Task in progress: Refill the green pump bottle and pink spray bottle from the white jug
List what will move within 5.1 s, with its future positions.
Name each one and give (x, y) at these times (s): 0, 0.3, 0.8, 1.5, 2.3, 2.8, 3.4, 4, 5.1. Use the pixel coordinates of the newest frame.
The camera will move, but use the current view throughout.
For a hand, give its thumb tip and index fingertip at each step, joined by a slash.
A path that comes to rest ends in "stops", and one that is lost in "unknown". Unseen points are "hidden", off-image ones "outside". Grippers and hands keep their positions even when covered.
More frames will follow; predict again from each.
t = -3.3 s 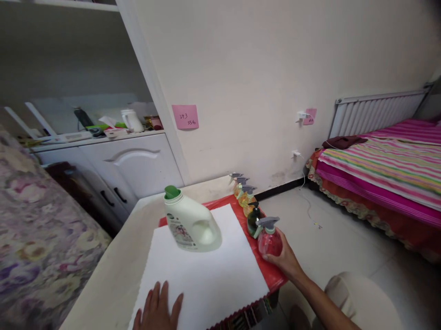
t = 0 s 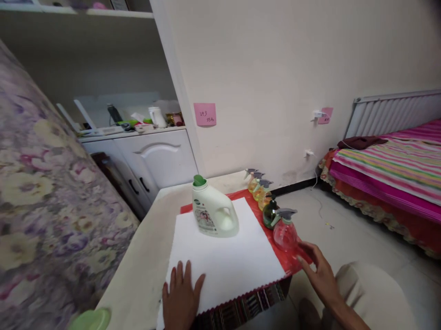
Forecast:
left hand: (200, 277)/(189, 263) (207, 274)/(195, 260) (200, 279)/(185, 267) (193, 259)/(182, 251) (192, 240)/(186, 232) (190, 224)/(186, 217) (199, 258)/(192, 247) (215, 273)/(207, 256) (215, 273)/(205, 257)
right hand: (297, 255)/(297, 242) (253, 267)/(250, 248) (244, 269)/(245, 248) (244, 269)/(245, 248) (244, 272)/(244, 249) (246, 267)/(242, 248) (243, 267)/(243, 245) (234, 280)/(234, 255) (249, 272)/(253, 249)

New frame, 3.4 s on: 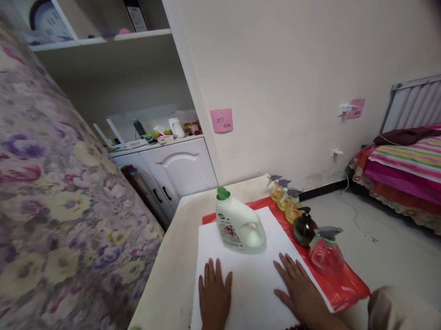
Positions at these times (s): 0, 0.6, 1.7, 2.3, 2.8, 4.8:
white jug with green spout: (238, 225) (238, 225) (238, 225) (238, 225) (238, 225) (232, 231)
left hand: (226, 275)/(217, 261) (245, 294)/(236, 273) (246, 295)/(233, 274) (227, 327)/(213, 301) (222, 322)/(212, 299) unknown
right hand: (277, 290)/(274, 263) (270, 306)/(266, 275) (286, 298)/(286, 268) (288, 304)/(289, 272) (286, 299)/(286, 269) (241, 237)/(240, 230)

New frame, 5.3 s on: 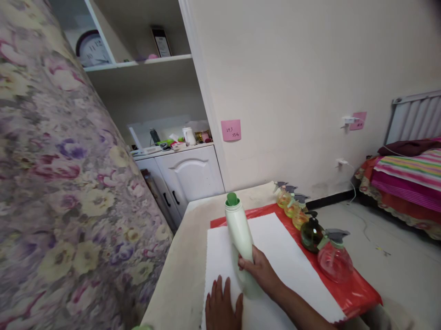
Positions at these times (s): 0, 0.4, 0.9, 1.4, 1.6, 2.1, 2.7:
white jug with green spout: (241, 240) (250, 244) (248, 241) (249, 240) (249, 239) (247, 239) (247, 243)
right hand: (238, 259)/(240, 258) (249, 269)/(250, 269) (249, 270)/(249, 269) (251, 267)/(251, 264) (251, 266)/(250, 264) (254, 273)/(251, 265) (288, 292)/(285, 270)

